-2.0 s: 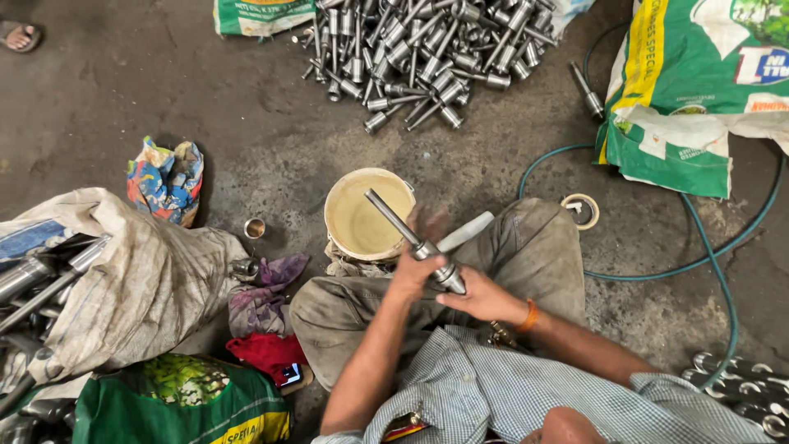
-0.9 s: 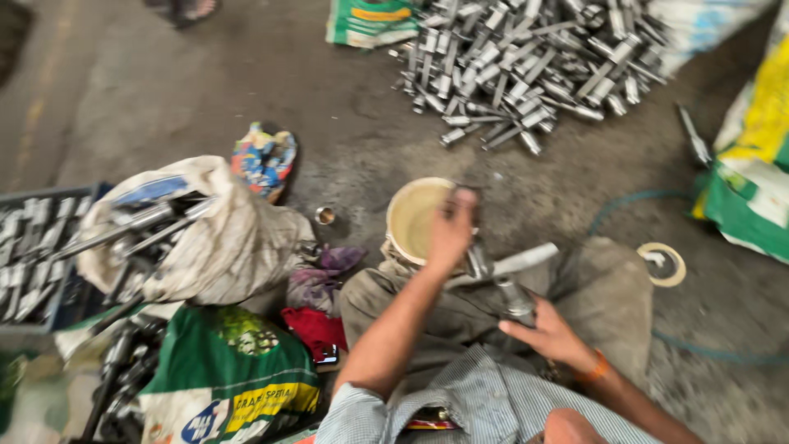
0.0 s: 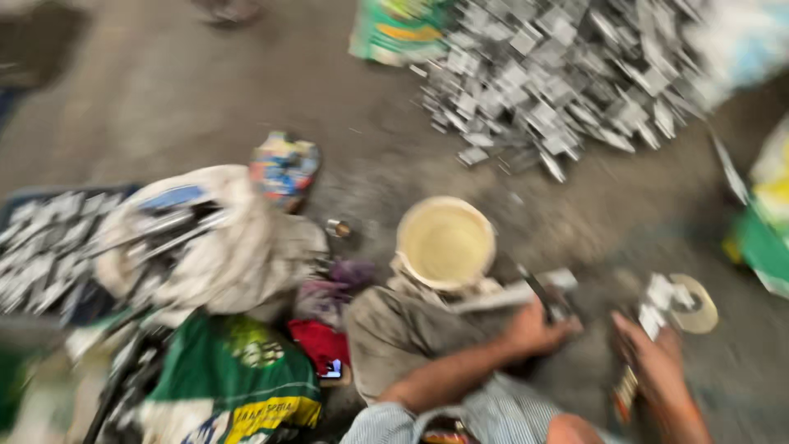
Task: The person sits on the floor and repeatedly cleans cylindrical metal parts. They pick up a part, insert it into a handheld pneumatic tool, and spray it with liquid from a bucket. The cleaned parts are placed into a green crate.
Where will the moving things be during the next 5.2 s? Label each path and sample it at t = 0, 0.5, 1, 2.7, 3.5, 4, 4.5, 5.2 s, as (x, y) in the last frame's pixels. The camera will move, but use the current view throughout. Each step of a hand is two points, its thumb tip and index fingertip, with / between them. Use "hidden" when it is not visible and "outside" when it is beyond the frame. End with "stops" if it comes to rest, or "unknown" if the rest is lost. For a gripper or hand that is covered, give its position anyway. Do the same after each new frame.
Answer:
steel cylindrical part with long stem: (549, 300) (517, 168) hidden hidden hidden hidden hidden hidden
steel cylindrical part with long stem: hidden hidden hidden hidden (452, 316) (471, 339) (474, 344) (489, 287)
pneumatic tool with valve and hose: (651, 314) (663, 317) (657, 311) (614, 286) (520, 355) (527, 382) (530, 379) (537, 342)
left hand: (570, 318)/(548, 289) (530, 171)/(511, 155) (426, 225)/(426, 199) unknown
right hand: (618, 320)/(636, 325) (629, 327)/(633, 321) (625, 323)/(638, 324) (590, 302)/(600, 309) (513, 370)/(523, 344) (519, 406)/(511, 386) (513, 405)/(505, 376) (521, 351)/(541, 332)

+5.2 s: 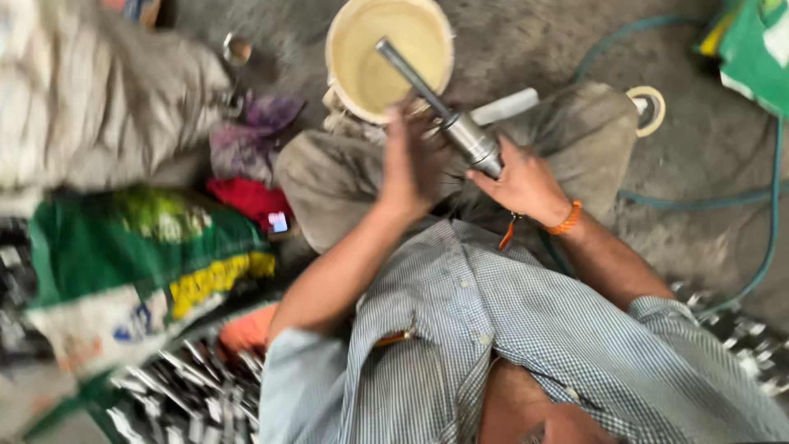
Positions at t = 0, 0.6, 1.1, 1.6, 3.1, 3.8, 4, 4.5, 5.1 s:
steel cylindrical part with long stem: (441, 109) (512, 81) (499, 87) (495, 94) (617, 48) (470, 108) (457, 89) (434, 80) (429, 80)
pneumatic tool with valve and hose: (491, 164) (522, 149) (515, 150) (513, 153) (600, 120) (514, 178) (499, 160) (480, 133) (476, 127)
red cloth: (247, 199) (247, 199) hidden hidden (247, 172) stops
left hand: (387, 107)/(417, 77) (261, 185)/(241, 154) unknown
right hand: (474, 176)/(495, 153) (503, 167)/(508, 153) (498, 163)/(501, 153) (496, 170)/(500, 159) (586, 126)/(585, 141) (541, 190)/(538, 173) (515, 183)/(510, 152) (489, 187)/(492, 124) (486, 181)/(488, 118)

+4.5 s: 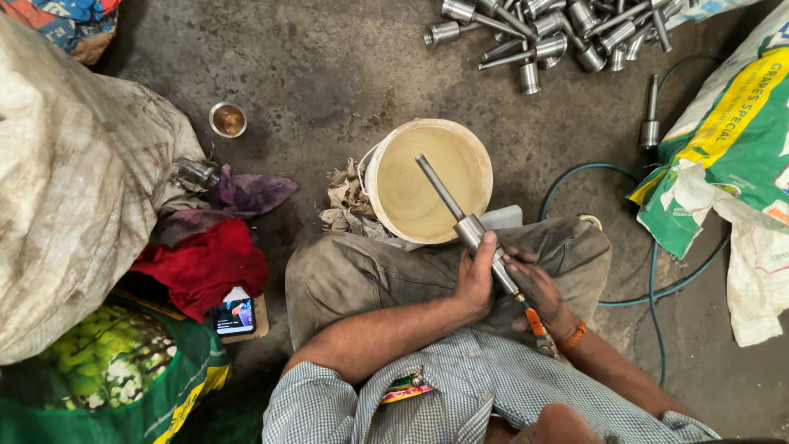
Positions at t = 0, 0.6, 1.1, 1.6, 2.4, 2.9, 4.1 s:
steel cylindrical part with long stem: (457, 212) (454, 212) (452, 209) (451, 198) (435, 182) stops
pneumatic tool with valve and hose: (503, 274) (502, 269) (506, 264) (513, 241) (498, 209) (489, 205) (493, 203)
left hand: (488, 237)/(509, 253) (481, 233)/(504, 251) (480, 228)/(505, 243) (489, 226)/(504, 216) (498, 226)/(493, 211) (494, 223)/(488, 208) (501, 227)/(499, 214)
right hand: (511, 327)/(511, 265) (512, 324)/(509, 260) (529, 310)/(513, 254) (560, 270)/(518, 231) (569, 215)/(513, 210) (550, 206)/(498, 204) (560, 210)/(518, 208)

